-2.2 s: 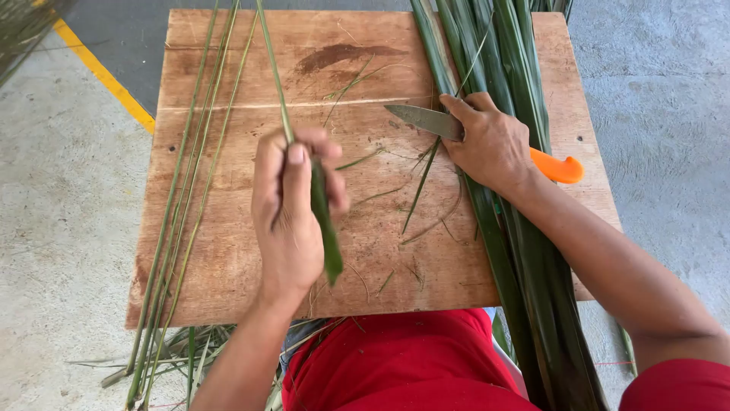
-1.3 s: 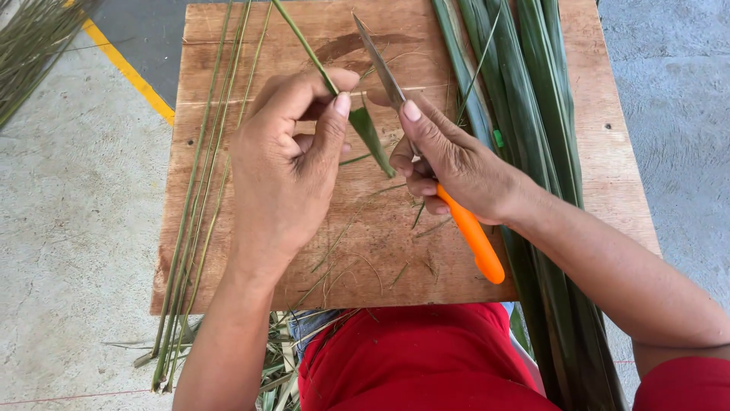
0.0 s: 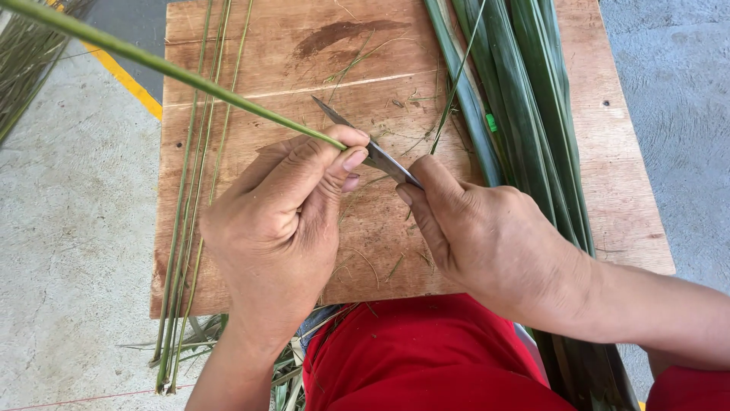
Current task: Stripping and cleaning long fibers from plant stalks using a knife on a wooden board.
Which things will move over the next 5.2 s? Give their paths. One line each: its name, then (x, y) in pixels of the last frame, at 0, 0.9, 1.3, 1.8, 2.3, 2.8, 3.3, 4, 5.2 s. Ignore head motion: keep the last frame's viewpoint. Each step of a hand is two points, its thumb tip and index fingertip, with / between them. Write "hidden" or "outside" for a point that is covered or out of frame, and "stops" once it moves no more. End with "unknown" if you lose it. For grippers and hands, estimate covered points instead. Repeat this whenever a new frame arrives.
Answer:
knife with orange handle: (428, 200) (463, 220) (473, 224) (464, 204) (464, 225) (464, 250) (472, 247) (486, 267) (489, 209)
long thin palm leaf midrib: (234, 100) (254, 75) (267, 73) (278, 77) (231, 98) (254, 102) (275, 106) (311, 147) (278, 81)
pale green leaf strip: hidden (380, 98) (428, 103) stops
left hand: (348, 155)/(352, 123) (311, 103)/(321, 104) (299, 87)/(297, 73) (334, 123)/(346, 107) (355, 152)/(350, 133) (369, 154)/(369, 136) (369, 145)/(366, 142) (387, 162)/(388, 149) (365, 144)/(369, 135)
right hand: (408, 208)/(420, 194) (438, 201)/(440, 189) (418, 176)/(427, 203) (416, 189)/(419, 168) (415, 217)/(426, 196) (439, 244)/(429, 178) (441, 228)/(440, 186) (455, 234)/(456, 220) (450, 203)/(460, 224)

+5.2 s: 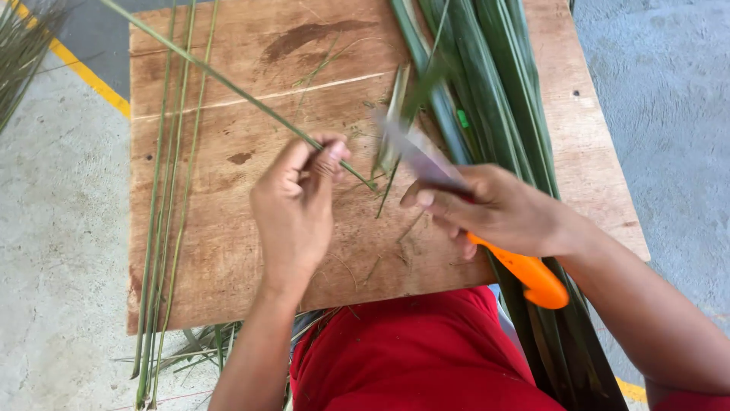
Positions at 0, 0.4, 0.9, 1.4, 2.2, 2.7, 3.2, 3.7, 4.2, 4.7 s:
knife with orange handle: (468, 211) (400, 156) (383, 150) (411, 144) (433, 159) (373, 232) (413, 134) (380, 133) (390, 130) (396, 123)
long thin palm leaf midrib: (245, 95) (255, 87) (257, 56) (332, 20) (183, 70) (188, 96) (326, 55) (334, 61) (349, 53) (364, 53)
green leaf strip: (424, 86) (304, 90) (327, 82) (329, 69) (326, 188) (310, 179) (263, 230) stops
pale green leaf strip: (394, 108) (394, 108) (394, 108) (394, 108) (394, 108) (306, 158) hidden hidden hidden hidden
left hand: (338, 153)/(342, 143) (313, 125)/(323, 120) (259, 68)/(291, 73) (333, 19)/(356, 35) (181, 79)/(216, 77) (198, 138)/(206, 102) (307, 130)/(330, 123) (331, 151)/(347, 152) (333, 155)/(349, 159) (341, 159)/(356, 151)
right hand: (428, 207)/(440, 227) (339, 175)/(336, 159) (345, 153)/(335, 189) (363, 135)/(377, 172) (388, 146)/(391, 138) (339, 231)/(340, 189) (400, 88)/(395, 147) (335, 161)/(357, 120) (337, 159)/(360, 109) (357, 150)/(372, 116)

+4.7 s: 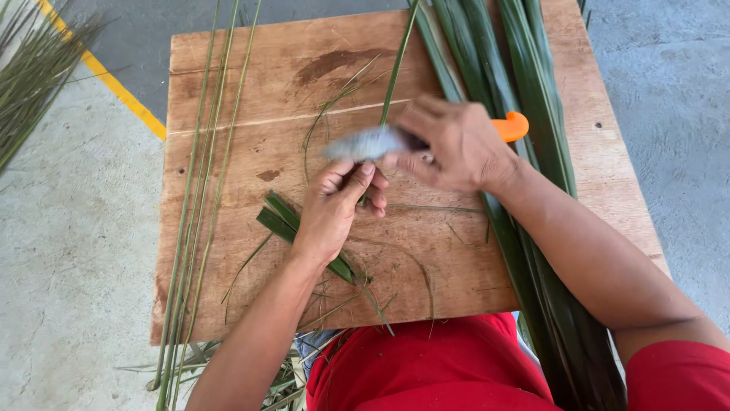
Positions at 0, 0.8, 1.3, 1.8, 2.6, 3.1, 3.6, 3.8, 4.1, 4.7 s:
knife with orange handle: (424, 137) (431, 122) (444, 105) (460, 91) (443, 132) (433, 138) (435, 142) (442, 130) (452, 114) (434, 145)
long thin palm leaf midrib: (396, 71) (391, 92) (403, 90) (413, 82) (390, 75) (404, 79) (407, 69) (404, 70) (407, 71) (405, 64)
left hand: (368, 170)/(382, 162) (372, 172)/(388, 156) (374, 175)/(391, 163) (370, 180)/(386, 174) (365, 172)/(371, 154) (376, 178)/(380, 166) (381, 182)/(379, 170) (382, 181)/(380, 167) (378, 181)/(382, 165) (377, 178)/(384, 171)
right hand: (387, 160)/(401, 129) (389, 139)/(420, 114) (402, 113)/(433, 95) (417, 92)/(452, 83) (401, 160)/(417, 125) (388, 161)/(418, 134) (391, 165)/(412, 129) (398, 150)/(426, 123) (407, 123)/(443, 106) (392, 168)/(414, 136)

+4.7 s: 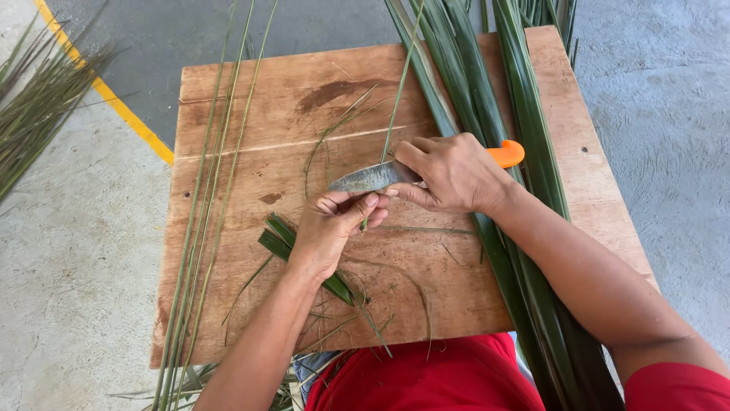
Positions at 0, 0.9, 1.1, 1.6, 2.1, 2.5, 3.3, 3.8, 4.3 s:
knife with orange handle: (427, 169) (438, 163) (438, 156) (442, 152) (456, 133) (448, 141) (496, 100) (451, 151) (437, 158)
long thin palm leaf midrib: (399, 94) (406, 90) (405, 91) (395, 92) (412, 99) (405, 98) (414, 97) (385, 99) (386, 110)
right hand: (387, 191)/(408, 160) (389, 183)/(416, 151) (393, 175)/(420, 147) (388, 169)/(428, 150) (412, 141)/(445, 133) (396, 155)/(438, 140) (446, 87)/(477, 92) (408, 175)/(437, 157) (390, 182)/(421, 154)

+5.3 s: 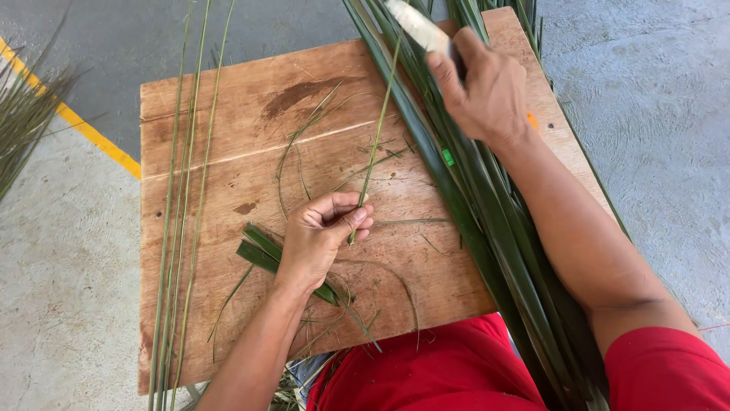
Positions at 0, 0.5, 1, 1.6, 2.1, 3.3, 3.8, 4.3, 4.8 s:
knife with orange handle: (462, 63) (451, 80) (397, 179) (409, 150) (424, 136) (400, 174) (408, 143) (404, 194) (418, 168)
long thin palm leaf midrib: (383, 114) (396, 113) (343, 104) (342, 71) (318, 188) (349, 214) (358, 242) (347, 244) (357, 247)
left hand: (364, 212)/(367, 200) (366, 216)/(374, 203) (344, 202)/(345, 184) (358, 200)/(348, 177) (293, 312)/(272, 305) (344, 252)/(351, 235) (347, 304)/(359, 289) (342, 296)/(344, 278) (354, 302)/(354, 283)
right hand: (432, 55)/(460, 69) (411, 71)/(424, 77) (377, 192)/(371, 176) (398, 156)/(384, 137) (404, 154)/(380, 113) (355, 210)/(386, 173) (370, 164)/(407, 145) (365, 237)/(389, 198) (377, 192)/(405, 163)

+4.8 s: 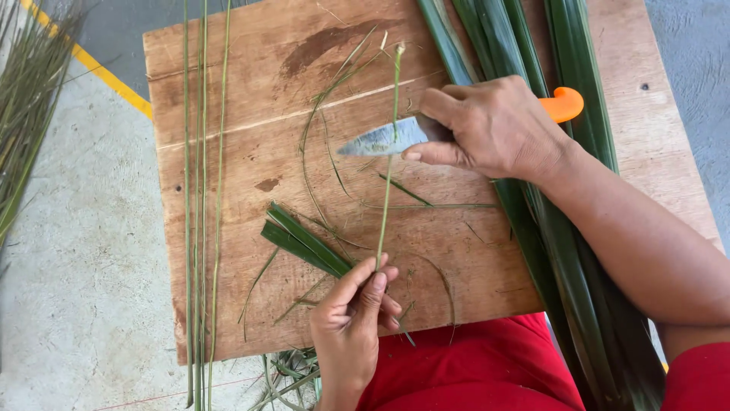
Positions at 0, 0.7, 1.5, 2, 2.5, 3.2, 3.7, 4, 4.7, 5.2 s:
knife with orange handle: (461, 126) (467, 107) (479, 88) (480, 82) (461, 117) (455, 88) (453, 135) (454, 141) (449, 104) (445, 111)
long thin palm leaf midrib: (384, 217) (374, 227) (386, 228) (383, 230) (361, 232) (377, 236) (360, 236) (359, 237) (374, 235) (367, 223)
left hand: (381, 279)/(381, 255) (365, 291)/(375, 272) (376, 292)/(383, 269) (369, 297)/(371, 269) (355, 294)/(350, 267) (363, 307)/(365, 279) (355, 300)/(351, 273) (352, 297)/(348, 269) (366, 307)/(363, 280) (368, 299)/(358, 261)
right hand: (407, 159)/(444, 117) (410, 127)/(447, 107) (417, 120)/(465, 87) (413, 117)/(464, 87) (405, 149)/(379, 59) (405, 103)/(395, 35) (405, 182)/(392, 39) (395, 186)/(374, 76) (400, 128)/(381, 39) (403, 135)/(361, 86)

